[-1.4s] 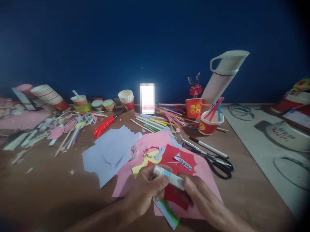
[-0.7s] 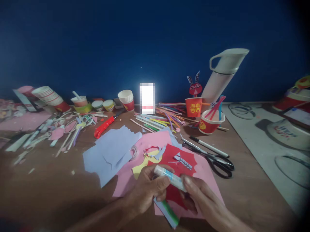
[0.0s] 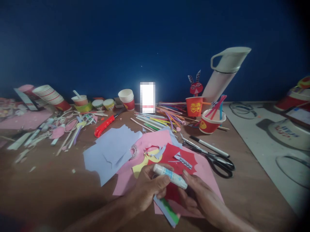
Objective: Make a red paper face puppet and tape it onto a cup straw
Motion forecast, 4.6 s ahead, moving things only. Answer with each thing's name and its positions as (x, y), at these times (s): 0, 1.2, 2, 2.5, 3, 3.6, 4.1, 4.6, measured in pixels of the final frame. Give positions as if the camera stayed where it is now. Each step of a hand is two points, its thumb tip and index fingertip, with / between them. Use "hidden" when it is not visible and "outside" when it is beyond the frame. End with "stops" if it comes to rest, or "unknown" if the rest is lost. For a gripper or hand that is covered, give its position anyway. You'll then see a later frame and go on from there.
small white glue bottle: (170, 177) (210, 161) (184, 176) (186, 184) (186, 188) (182, 174) (187, 185) (181, 175)
left hand: (170, 178)/(172, 173) (165, 192)/(174, 189) (166, 197)/(172, 194) (167, 198)/(172, 193) (167, 198)/(171, 196) stops
right hand: (182, 172)/(187, 198) (218, 155)/(209, 157) (182, 179)/(179, 173) (184, 187)/(181, 181) (184, 190)/(180, 183) (179, 177)/(176, 171) (184, 189)/(180, 183) (179, 179)/(177, 173)

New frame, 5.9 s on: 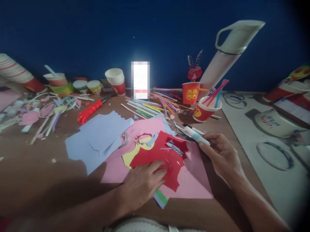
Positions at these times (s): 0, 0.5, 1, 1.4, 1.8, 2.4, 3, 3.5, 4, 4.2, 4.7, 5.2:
small white glue bottle: (196, 136) (204, 133) (203, 133) (211, 131) (215, 131) (220, 134) (212, 123) (207, 126) (208, 124) (209, 124) (212, 124) (207, 125)
round red paper face: (165, 169) (163, 166) (164, 165) (162, 165) (161, 162) (166, 178) (165, 167) (160, 159) (161, 162) (162, 163) (162, 163) (156, 161)
left hand: (162, 177)/(167, 172) (163, 177)/(166, 158) (161, 176)/(169, 154) (158, 167)/(162, 156) (154, 159)/(153, 158) (147, 182)/(162, 185) (153, 174)/(165, 172) (155, 156)/(152, 153) (156, 158)/(151, 155) (156, 159)/(152, 155) (157, 160)/(155, 156) (152, 161)/(155, 159)
right hand: (200, 142)/(204, 139) (207, 139)/(211, 136) (207, 139)/(210, 136) (214, 137)/(213, 126) (218, 139)/(211, 133) (219, 139)/(216, 135) (206, 128)/(205, 127) (201, 129)/(203, 130) (201, 128)/(206, 132) (202, 128)/(207, 132) (204, 127)/(209, 132) (204, 128)/(209, 124)

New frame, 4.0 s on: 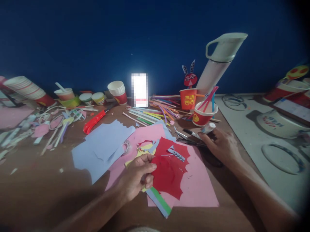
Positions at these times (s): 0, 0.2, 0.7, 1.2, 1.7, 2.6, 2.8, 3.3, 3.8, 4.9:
round red paper face: (162, 169) (163, 170) (162, 170) (157, 168) (166, 177) (163, 176) stops
pale blue patterned paper ear: (177, 154) (177, 154) (177, 154) (177, 154) (177, 154) (177, 154) (177, 154) (177, 154) (177, 154) (183, 157)
left hand: (157, 165)/(152, 162) (157, 166)/(154, 162) (157, 167)/(156, 163) (153, 168)/(156, 166) (154, 184)/(165, 181) (158, 177)/(161, 174) (157, 175)/(160, 169) (157, 175)/(161, 169) (157, 175)/(161, 172) (158, 176)/(163, 176)
right hand: (200, 133)/(206, 137) (202, 133)/(207, 136) (204, 132)/(209, 136) (204, 133)/(209, 128) (198, 157)/(197, 160) (184, 160)/(181, 158) (185, 159)/(182, 157) (186, 160)/(183, 157) (188, 155)/(185, 154) (182, 149)/(182, 149)

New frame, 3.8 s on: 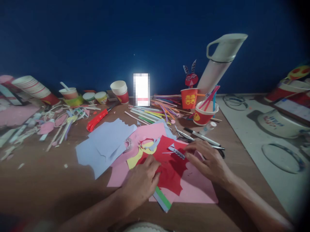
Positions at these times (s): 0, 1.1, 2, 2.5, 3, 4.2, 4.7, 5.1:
pale blue patterned paper ear: (177, 152) (183, 154) (177, 164) (162, 162) (171, 189) (173, 177) (170, 178) (167, 176)
left hand: (157, 171)/(161, 169) (159, 172)/(163, 172) (169, 177)/(164, 172) (159, 170)/(158, 173) (155, 176)/(164, 174) (158, 185)/(162, 181) (160, 184)/(161, 184) (159, 185)/(160, 183)
right hand: (188, 153)/(185, 151) (182, 147)/(182, 147) (175, 155)/(177, 155) (185, 152)/(186, 151) (178, 166)/(173, 171) (175, 177)/(175, 179) stops

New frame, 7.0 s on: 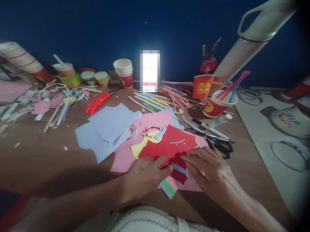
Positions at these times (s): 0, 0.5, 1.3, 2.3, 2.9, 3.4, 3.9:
pale blue patterned paper ear: (160, 134) (160, 134) (165, 131) (165, 152) (179, 150) (182, 157) (175, 161)
left hand: (160, 174)/(169, 169) (162, 173)/(166, 171) (162, 165)/(167, 163) (164, 152)/(160, 154) (166, 160)/(168, 158) (165, 167)/(167, 167) (166, 169)/(166, 168)
right hand: (188, 162)/(180, 160) (179, 145)/(174, 145) (170, 129)/(168, 130) (173, 153)/(174, 155) (181, 150)/(180, 155) (185, 156)/(183, 159) (178, 158)/(180, 163)

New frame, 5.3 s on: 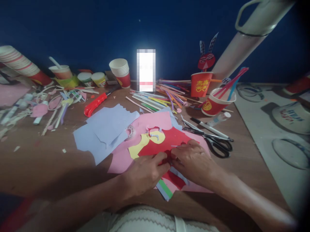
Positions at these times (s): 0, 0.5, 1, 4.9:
round red paper face: (169, 162) (169, 163) (168, 163) (167, 170)
pale blue patterned paper ear: (179, 175) (179, 175) (179, 175) (187, 184)
pale blue patterned paper ear: hidden (176, 162) (176, 162) (182, 165)
left hand: (162, 171)/(165, 168) (162, 172)/(167, 168) (164, 172)/(164, 171) (161, 163)/(167, 160)
right hand: (176, 158)/(176, 161) (181, 154)/(180, 155) (184, 173)/(170, 161) (233, 189)/(228, 157)

